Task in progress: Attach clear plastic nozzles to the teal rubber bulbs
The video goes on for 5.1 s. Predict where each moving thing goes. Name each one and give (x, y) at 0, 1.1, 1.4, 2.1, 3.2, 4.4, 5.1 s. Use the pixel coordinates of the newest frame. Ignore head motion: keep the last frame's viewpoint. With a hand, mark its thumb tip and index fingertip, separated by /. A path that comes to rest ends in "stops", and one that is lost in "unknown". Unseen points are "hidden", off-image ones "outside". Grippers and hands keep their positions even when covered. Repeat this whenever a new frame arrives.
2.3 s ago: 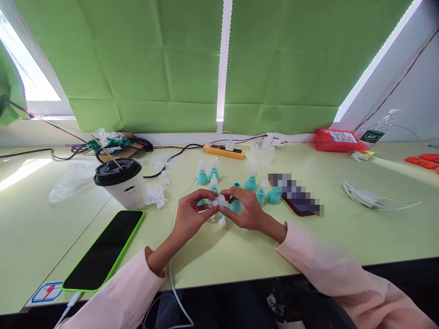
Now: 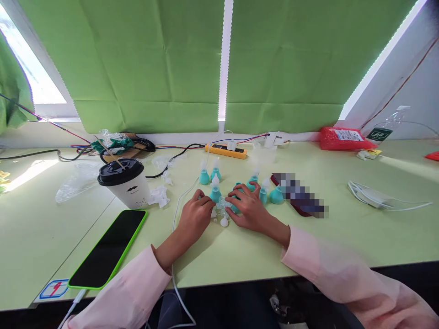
teal rubber bulb: (263, 196) (240, 215) (229, 231) (221, 220) (226, 226) (217, 219) (186, 197)
clear plastic nozzle: (265, 184) (258, 209) (243, 224) (233, 210) (240, 218) (237, 206) (238, 205)
left hand: (212, 204)/(217, 208) (235, 229)/(231, 202) (239, 238)/(232, 230) (228, 221)/(229, 209) (237, 231)/(237, 223) (225, 225)/(216, 213) (191, 195)/(185, 189)
right hand: (228, 207)/(226, 202) (256, 186)/(259, 186) (237, 198)/(242, 201) (243, 191)/(246, 196) (233, 211)/(246, 223) (230, 217)/(235, 205) (230, 217)/(235, 203)

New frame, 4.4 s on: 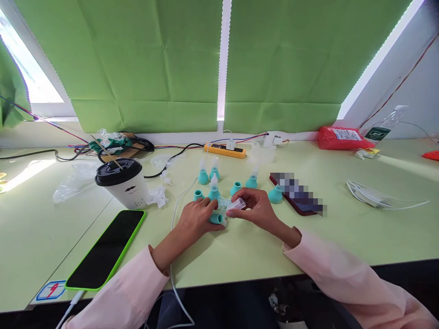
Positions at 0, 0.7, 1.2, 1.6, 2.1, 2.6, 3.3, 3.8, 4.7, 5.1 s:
teal rubber bulb: (215, 218) (185, 197) stops
clear plastic nozzle: (236, 206) (236, 205) (225, 212) (222, 211) (221, 209) (218, 215) (213, 221) (212, 221) stops
left hand: (223, 225)/(215, 212) (190, 195)/(184, 189) (226, 219)/(226, 210) (222, 209)/(228, 202) (220, 207)/(226, 205) (221, 207)/(221, 217) (221, 210)/(217, 225) (219, 210)/(216, 223) (220, 210)/(217, 223) (218, 207)/(215, 219)
right hand: (229, 217)/(234, 204) (229, 217)/(234, 203) (223, 227)/(223, 211) (228, 219)/(226, 211) (230, 215)/(227, 209) (232, 217)/(226, 216) (230, 225)/(224, 224) (229, 222)/(225, 223) (231, 223)/(224, 222) (231, 213)/(229, 214)

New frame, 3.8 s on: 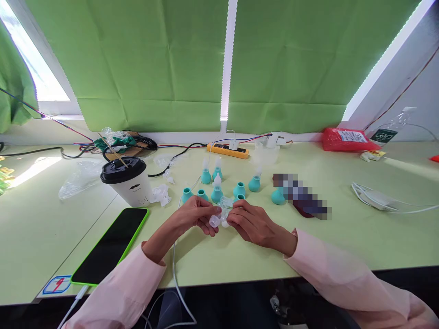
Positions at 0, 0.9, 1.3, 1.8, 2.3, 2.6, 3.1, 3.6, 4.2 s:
clear plastic nozzle: (215, 220) (217, 220) (214, 218) (213, 198) (208, 207) hidden hidden hidden hidden
left hand: (223, 210)/(220, 223) (224, 210)/(221, 223) (222, 207)/(218, 218) (214, 192)/(215, 193) (214, 208)/(211, 205) (223, 211)/(225, 207) (167, 172)/(173, 167) unknown
right hand: (232, 222)/(228, 223) (234, 222)/(228, 222) (234, 213)/(233, 214) (226, 208)/(223, 210) (228, 206)/(227, 204) (223, 218)/(217, 203) (226, 213)/(221, 204) (226, 214)/(221, 205) (231, 205)/(225, 196)

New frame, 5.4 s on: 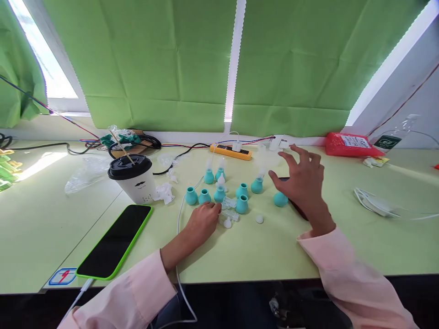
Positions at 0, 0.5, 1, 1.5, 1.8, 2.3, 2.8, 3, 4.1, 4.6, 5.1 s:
teal rubber bulb: (281, 199) (268, 187) (221, 231) (218, 226) (220, 225) (229, 229) (224, 223) (201, 196) hidden hidden (197, 205)
clear plastic nozzle: hidden (290, 177) (243, 220) (236, 217) (236, 216) (244, 224) (249, 212) (250, 204) (234, 212) (235, 218) (235, 217)
left hand: (214, 213)/(219, 215) (229, 216)/(228, 207) (240, 224)/(237, 229) (235, 222)/(232, 224) (237, 221)/(232, 225) (245, 241)/(243, 233) (237, 227)/(237, 225) (212, 195)/(207, 200) (228, 220)/(234, 210) (228, 221)/(237, 221) (225, 220)/(231, 218)
right hand: (272, 173)/(281, 156) (279, 176)/(283, 178) (236, 217)/(252, 227) (248, 197)/(269, 206) (251, 190)/(265, 203) (237, 218)/(252, 228) (244, 199)/(256, 212) (248, 193)/(258, 207) (236, 223)/(233, 208) (241, 228)/(234, 211) (240, 225)/(232, 209)

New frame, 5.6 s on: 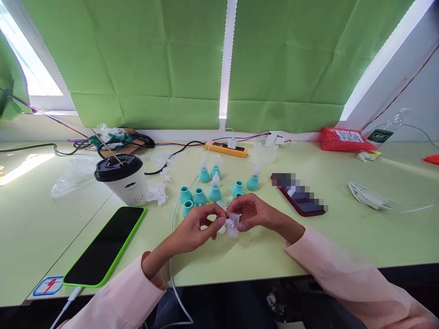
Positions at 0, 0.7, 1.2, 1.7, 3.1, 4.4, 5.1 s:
teal bulb with clear nozzle: (253, 183) (253, 183) (253, 183) (253, 183) (257, 172) (260, 241) (238, 221)
clear plastic nozzle: (233, 224) (232, 218) (231, 224) (264, 191) hidden (252, 198) (252, 198)
left hand: (227, 221)/(227, 225) (228, 220)/(229, 220) (223, 214)/(225, 221) (214, 214)/(216, 218) (218, 216)/(219, 209) (214, 221)/(220, 215) (213, 215)/(214, 222)
right hand: (240, 231)/(229, 216) (237, 227)/(228, 213) (240, 232)/(230, 216) (264, 198)/(260, 194) (261, 169)/(261, 166) (241, 244)/(247, 254) (223, 219)/(229, 221)

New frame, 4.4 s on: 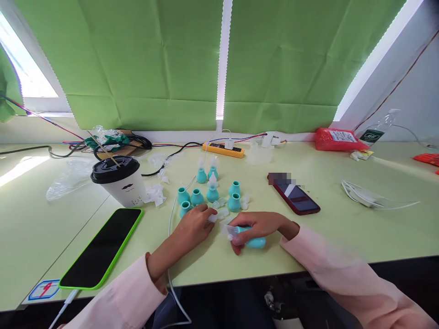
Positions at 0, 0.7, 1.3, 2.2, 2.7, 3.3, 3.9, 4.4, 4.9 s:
teal bulb with clear nozzle: (252, 239) (233, 220) (232, 220) (234, 228) (234, 229) (241, 228) (242, 228) (239, 229) (235, 229)
left hand: (211, 221)/(217, 216) (210, 216)/(211, 222) (211, 214)/(214, 214) (215, 216)/(222, 211) (213, 218)/(221, 215) (220, 216)/(218, 219) (217, 217)/(222, 214) (217, 219)/(222, 214) (215, 222)/(220, 217)
right hand: (236, 243)/(242, 253) (219, 219)/(226, 221) (217, 221)/(224, 221) (221, 223)/(222, 225) (221, 223)/(223, 226) (224, 220)/(228, 230) (222, 218)/(228, 230) (222, 220)/(226, 230) (220, 225)/(223, 228)

